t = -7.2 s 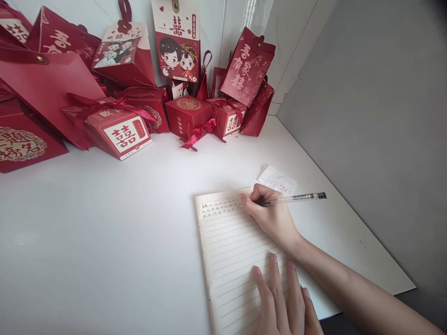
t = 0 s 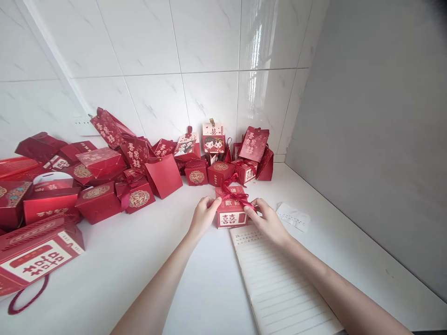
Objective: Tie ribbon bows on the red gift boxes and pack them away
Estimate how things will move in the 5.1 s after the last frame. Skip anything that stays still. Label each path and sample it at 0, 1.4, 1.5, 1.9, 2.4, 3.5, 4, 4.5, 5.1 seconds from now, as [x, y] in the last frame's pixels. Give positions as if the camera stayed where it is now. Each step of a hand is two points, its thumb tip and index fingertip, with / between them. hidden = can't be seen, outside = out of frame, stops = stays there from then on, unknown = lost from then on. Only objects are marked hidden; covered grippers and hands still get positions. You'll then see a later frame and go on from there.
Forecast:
red gift box with ribbon bow: [231, 206] [235, 195] [235, 198] [228, 204] [231, 203] [233, 207] [214, 242] outside [203, 323]
left hand: [220, 198]/[214, 209] [215, 199]/[213, 208] [209, 195]/[211, 198] [185, 188]/[184, 192] [164, 188]/[171, 187] [219, 140]/[227, 126] [204, 128]/[215, 117] [132, 227]/[131, 232] outside/[160, 326]
right hand: [246, 205]/[251, 212] [259, 199]/[265, 206] [263, 194]/[265, 198] [284, 186]/[287, 189] [307, 176]/[300, 178] [251, 118]/[235, 121] [246, 82]/[221, 106] [283, 188]/[301, 215] [218, 301]/[233, 271]

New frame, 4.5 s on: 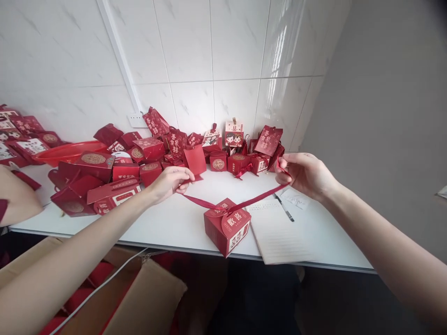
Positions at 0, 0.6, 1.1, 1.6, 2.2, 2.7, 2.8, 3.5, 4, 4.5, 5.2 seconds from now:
red gift box with ribbon bow: [227, 228] [228, 231] [231, 234] [231, 235] [231, 233] [231, 234] [231, 233] [226, 233] [227, 237] stops
left hand: [190, 178]/[193, 178] [222, 232]/[205, 230] [219, 223]/[203, 231] [218, 227]/[205, 232] [217, 227]/[204, 234] [213, 229]/[208, 236] [213, 228]/[207, 236] [214, 211]/[200, 217] [211, 215]/[214, 219] [219, 223]/[218, 217] [212, 229]/[214, 221]
right hand: [280, 156]/[287, 167] [237, 223]/[247, 213] [240, 217]/[247, 225] [252, 230]/[263, 224] [247, 223]/[262, 235] [250, 230]/[252, 243] [249, 230]/[252, 242] [253, 221]/[257, 231] [228, 214]/[223, 218] stops

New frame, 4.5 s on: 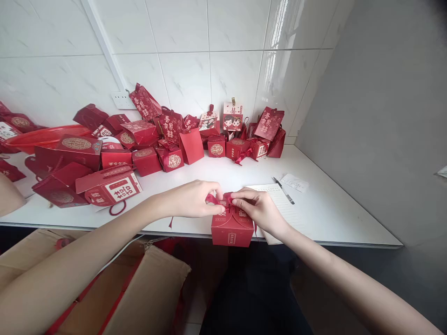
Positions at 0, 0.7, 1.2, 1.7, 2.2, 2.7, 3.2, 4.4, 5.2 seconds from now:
left hand: [224, 209]/[221, 202] [217, 215]/[218, 206] [225, 194]/[221, 202] [233, 191]/[229, 191] [226, 204]/[227, 205] [232, 204]/[233, 205] [231, 197]/[232, 211] [219, 193]/[219, 207] [218, 210]/[226, 201]
right hand: [232, 200]/[229, 201] [231, 201]/[229, 202] [230, 200]/[228, 202] [231, 204]/[226, 207] [232, 201]/[229, 203] [232, 199]/[232, 202] [234, 199]/[232, 200] [255, 201]/[247, 208] [254, 212]/[244, 210]

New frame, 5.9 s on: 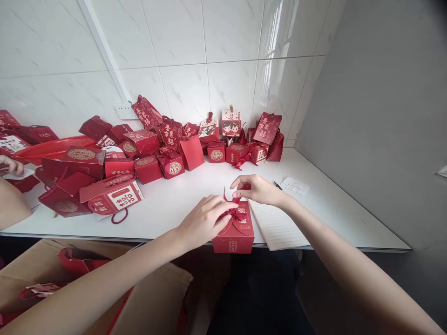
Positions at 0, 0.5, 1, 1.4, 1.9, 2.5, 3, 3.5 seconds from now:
left hand: [229, 214]/[236, 209] [230, 215]/[235, 210] [225, 214]/[207, 225] [224, 212]/[213, 224] [220, 212]/[209, 222] [225, 201]/[223, 196] [233, 192]/[234, 194] [237, 200]/[231, 202]
right hand: [230, 195]/[231, 192] [235, 208]/[259, 227] [238, 215]/[247, 220] [241, 212]/[250, 219] [250, 214]/[260, 220] [253, 198]/[255, 207] [243, 191]/[247, 200] [237, 199]/[240, 205]

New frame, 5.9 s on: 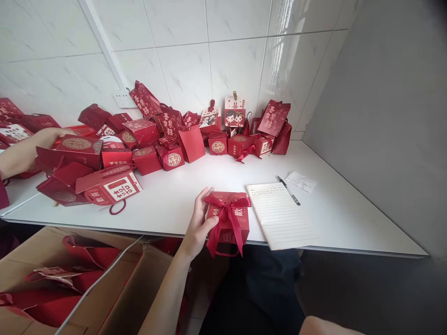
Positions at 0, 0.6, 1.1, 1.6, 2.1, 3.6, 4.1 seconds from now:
left hand: [216, 213]/[208, 189] [214, 201]/[213, 184] [226, 205]/[228, 208] [226, 206]/[228, 210] [227, 206]/[228, 210] [221, 190]/[214, 197] [216, 194]/[208, 211]

